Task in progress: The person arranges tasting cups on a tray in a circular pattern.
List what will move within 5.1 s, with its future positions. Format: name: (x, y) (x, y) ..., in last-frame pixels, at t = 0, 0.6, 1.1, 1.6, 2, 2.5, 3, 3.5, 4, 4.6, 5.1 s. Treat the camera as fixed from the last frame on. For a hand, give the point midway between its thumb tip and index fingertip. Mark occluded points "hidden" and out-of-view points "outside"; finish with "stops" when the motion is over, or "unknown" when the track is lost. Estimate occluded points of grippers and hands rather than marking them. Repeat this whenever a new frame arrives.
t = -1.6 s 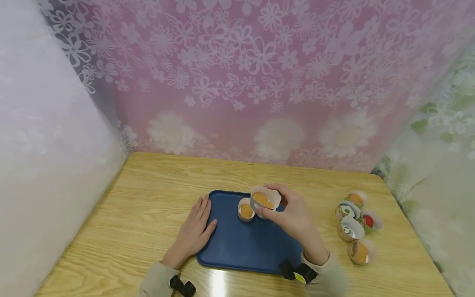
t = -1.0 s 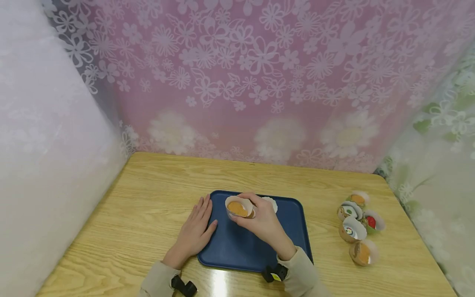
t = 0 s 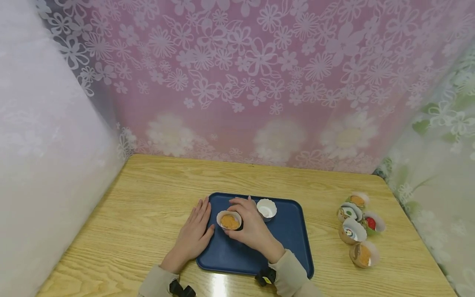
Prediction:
right hand: (230, 221) (233, 220) (231, 219) (229, 217) (229, 218) (228, 218) (227, 217) (242, 208) (276, 201) (329, 204) (374, 217)

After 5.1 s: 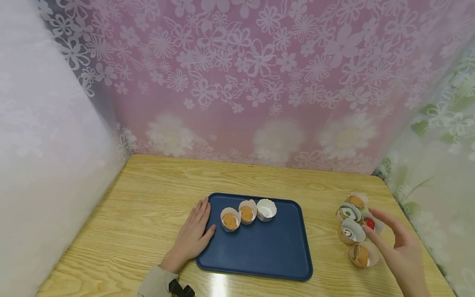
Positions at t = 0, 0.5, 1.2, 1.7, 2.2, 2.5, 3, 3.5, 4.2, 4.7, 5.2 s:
paper cup with orange snack: (363, 255) (363, 255) (363, 255) (364, 255) (364, 256) (369, 254) (377, 248) (354, 231) (318, 215) (283, 219) (257, 234)
right hand: (372, 218) (381, 241) (374, 246) (369, 246) (364, 247) (371, 246) (374, 239) (355, 222) (317, 209) (283, 215) (256, 230)

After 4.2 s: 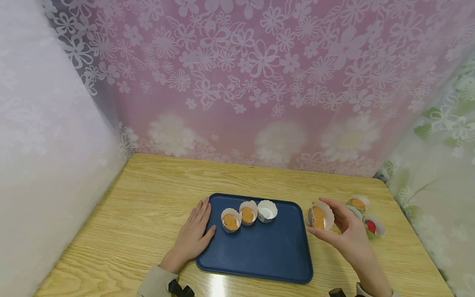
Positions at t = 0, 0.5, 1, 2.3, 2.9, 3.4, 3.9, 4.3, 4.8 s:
paper cup with orange snack: (320, 217) (285, 221) (258, 235) (239, 248) (235, 244) (228, 239) (227, 238) stops
right hand: (319, 211) (284, 217) (257, 232) (238, 245) (235, 245) (238, 241) (241, 246) (244, 241) (247, 238)

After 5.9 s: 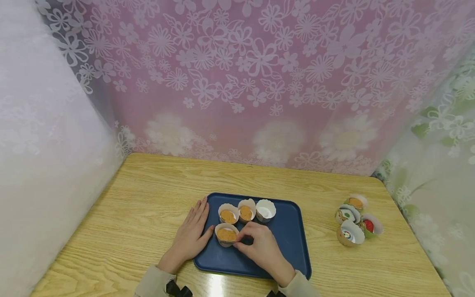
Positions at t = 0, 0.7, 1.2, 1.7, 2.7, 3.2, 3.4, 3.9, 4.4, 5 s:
paper cup with red snack: (370, 224) (370, 224) (370, 224) (370, 224) (370, 224) (372, 226) (372, 225) (374, 227) (376, 226) (376, 215)
right hand: (239, 243) (247, 237) (286, 220) (338, 212) (382, 219) (372, 222) (370, 222) (370, 222) (374, 220) (373, 209)

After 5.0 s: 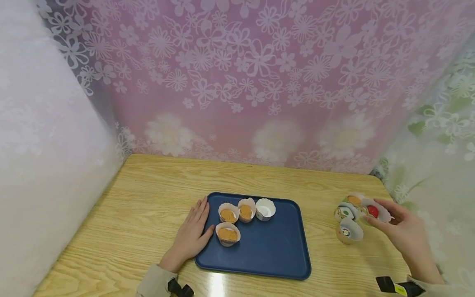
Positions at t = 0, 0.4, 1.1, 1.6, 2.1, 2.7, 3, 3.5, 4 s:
paper cup with red snack: (374, 211) (352, 211) (286, 229) (256, 241) (252, 247) stops
right hand: (371, 206) (349, 205) (285, 226) (256, 237) (251, 244) (249, 249) (248, 248) (247, 246) (249, 237)

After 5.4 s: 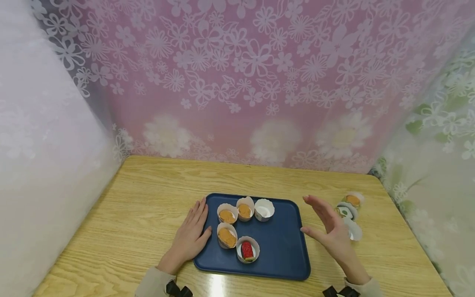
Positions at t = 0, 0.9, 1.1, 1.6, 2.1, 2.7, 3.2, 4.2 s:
paper cup with black-and-white sushi roll: (353, 231) (353, 231) (353, 231) (349, 226) (349, 227) (351, 226) (344, 223) (289, 233)
right hand: (310, 212) (363, 217) (361, 219) (352, 222) (348, 224) (351, 224) (344, 222) (289, 231)

